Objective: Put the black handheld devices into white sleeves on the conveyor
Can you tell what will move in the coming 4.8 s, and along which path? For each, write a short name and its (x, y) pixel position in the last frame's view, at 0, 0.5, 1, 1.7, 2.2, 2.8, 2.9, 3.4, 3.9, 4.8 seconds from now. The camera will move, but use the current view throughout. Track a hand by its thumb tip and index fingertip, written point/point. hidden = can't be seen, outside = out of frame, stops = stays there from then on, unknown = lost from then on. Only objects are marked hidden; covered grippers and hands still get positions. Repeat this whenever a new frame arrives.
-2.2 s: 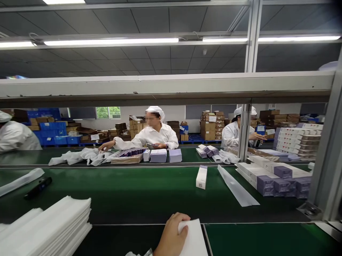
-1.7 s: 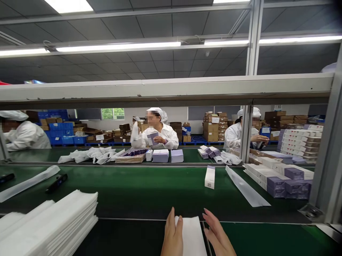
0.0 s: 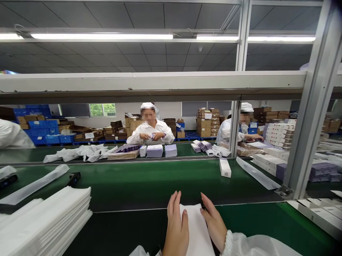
right hand: (202, 205)/(202, 193) (208, 194)/(206, 188) (204, 197)/(201, 194) (200, 201)/(197, 197) (200, 201)/(197, 195) (203, 201)/(197, 195) (203, 200)/(198, 195) (200, 202)/(197, 201) (201, 202)/(197, 203) (198, 206)/(196, 208)

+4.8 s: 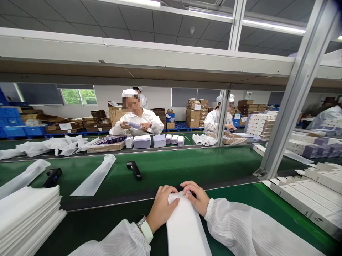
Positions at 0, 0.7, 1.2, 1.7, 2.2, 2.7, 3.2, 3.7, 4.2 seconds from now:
small stack of white sleeves: (186, 227) (186, 228) (174, 211) stops
black handheld device: (134, 169) (134, 169) (134, 169) (134, 169) (171, 158) (182, 164) (185, 166) hidden hidden
white foam sleeve: hidden (186, 225) (186, 226) (182, 227) (179, 212) (182, 211) (186, 205) (199, 194) (192, 165)
left hand: (176, 199)/(179, 197) (177, 198)/(177, 200) (180, 197)/(180, 201) (183, 198)/(181, 201) (181, 196)/(180, 201) (178, 186)/(177, 193) (179, 164)/(180, 170) (182, 150)/(182, 156) (176, 191)/(175, 189)
right hand: (185, 194)/(184, 196) (181, 200)/(182, 195) (187, 195)/(190, 197) (178, 173)/(177, 175) (171, 158)/(172, 153) (180, 158)/(184, 148) (179, 162)/(181, 161) (200, 152)/(181, 147) (192, 155)/(192, 155)

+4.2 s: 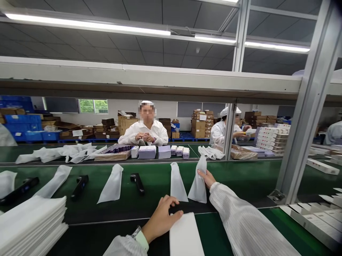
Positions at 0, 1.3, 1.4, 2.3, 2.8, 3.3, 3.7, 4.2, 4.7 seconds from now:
black handheld device: (138, 183) (178, 168) (181, 171) (191, 189) (186, 193) hidden hidden hidden hidden
white foam sleeve: (199, 181) (256, 180) stops
white foam sleeve: hidden (181, 225) (181, 230) (191, 245) (199, 237) (199, 234) (202, 175) (253, 180) (253, 180)
long white and purple box: hidden (119, 177) (119, 177) (119, 177) (119, 177) (119, 177) (119, 177) (166, 175) (179, 169)
left hand: (182, 211)/(181, 208) (184, 213)/(183, 219) (184, 214)/(184, 220) (182, 214)/(180, 217) (184, 196)/(179, 204) (178, 178)/(175, 186) (184, 208)/(181, 207) (183, 223)/(180, 215) (178, 219)/(176, 215)
right hand: (198, 169)/(198, 169) (180, 171)/(183, 165) (183, 175)/(187, 165) (185, 181)/(190, 168) (179, 188)/(182, 193) (187, 204)/(169, 194) (203, 164)/(205, 162) (167, 181)/(166, 172) (175, 183)/(175, 174)

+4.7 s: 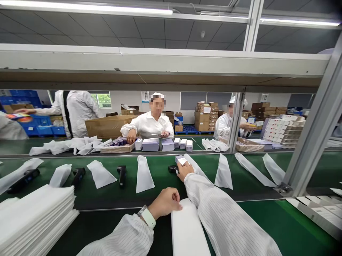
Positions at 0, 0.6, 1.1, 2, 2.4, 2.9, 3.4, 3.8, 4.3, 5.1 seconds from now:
black handheld device: (174, 170) (197, 166) (190, 172) hidden hidden hidden hidden hidden hidden hidden
black handheld device: (122, 176) (122, 176) (122, 176) (122, 176) (122, 176) (122, 176) (142, 181) (186, 193) (191, 191) hidden
white foam sleeve: (189, 228) (189, 231) (192, 243) (204, 237) (184, 188) (212, 182) (248, 176) stops
white foam sleeve: hidden hidden hidden hidden hidden hidden (188, 230) (191, 247) (191, 229) (195, 182)
long white and purple box: (182, 162) (224, 167) stops
left hand: (181, 209)/(179, 205) (185, 202)/(184, 207) (187, 205)/(183, 205) (191, 184)/(183, 193) (171, 172)/(167, 163) (189, 207)/(184, 208) (187, 205)/(188, 208) (187, 204)/(183, 208) (192, 194)/(185, 199) (174, 175)/(173, 173)
right hand: (178, 175)/(178, 167) (198, 160)/(203, 153) (189, 168)/(194, 154) unknown

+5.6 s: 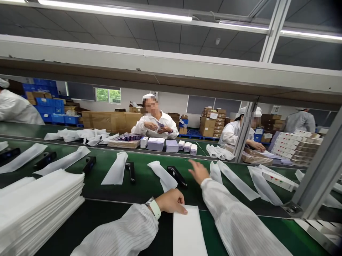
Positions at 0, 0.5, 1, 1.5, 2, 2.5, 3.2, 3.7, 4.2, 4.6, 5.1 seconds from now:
black handheld device: (177, 176) (196, 173) (197, 185) hidden hidden hidden hidden hidden hidden hidden hidden
black handheld device: (130, 171) (130, 171) (130, 171) (130, 171) (130, 171) (172, 172) (210, 176) hidden hidden hidden hidden
black handheld device: (89, 165) (89, 165) (89, 165) (89, 165) (89, 165) (89, 165) (89, 165) (89, 165) (89, 165) (89, 165) (170, 171)
white foam sleeve: hidden (194, 234) (197, 240) (198, 223) (231, 181) (271, 186) stops
white foam sleeve: hidden hidden hidden hidden hidden (191, 228) (198, 231) (199, 223) (199, 200) (215, 178) (276, 186)
left hand: (188, 215)/(184, 210) (185, 207)/(186, 211) (188, 203)/(183, 208) (187, 175)/(186, 180) (191, 219)/(184, 210) (189, 209)/(186, 211) (189, 207)/(183, 208) (189, 187)/(179, 193) (180, 176)/(179, 170) (190, 215)/(184, 208) (188, 211)/(183, 208)
right hand: (191, 172)/(191, 163) (193, 169)/(200, 160) (191, 179)/(192, 170) (190, 210)/(175, 187) (231, 170)/(236, 165) (170, 181)/(170, 173) (189, 173)/(195, 157) (187, 176)/(181, 190) (194, 188)/(190, 178) (214, 172)/(216, 165) (167, 180)/(168, 176)

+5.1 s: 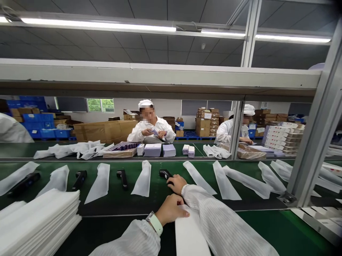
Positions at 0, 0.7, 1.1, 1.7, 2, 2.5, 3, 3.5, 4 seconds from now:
black handheld device: (167, 176) (203, 163) (231, 182) (208, 183) (207, 184) hidden hidden hidden hidden
black handheld device: (123, 179) (123, 179) (123, 179) (123, 179) (123, 179) (123, 179) (123, 179) (123, 179) (185, 173)
white foam sleeve: (191, 233) (192, 235) (194, 239) (197, 238) (197, 240) (204, 229) (202, 224) (216, 174) (226, 181)
left hand: (189, 216)/(184, 212) (189, 207)/(187, 211) (189, 210)/(185, 211) (195, 209)/(187, 212) (196, 208)/(189, 212) (191, 189)/(189, 196) (183, 177)/(181, 186) (191, 216)/(187, 210) (191, 214)/(189, 219)
right hand: (166, 186)/(166, 181) (201, 168)/(204, 155) (216, 174)/(222, 165) (193, 167)/(198, 161) (193, 166)/(196, 162) (192, 186)/(190, 200) (192, 208)/(175, 193) (215, 167)/(217, 161) (185, 177)/(185, 169)

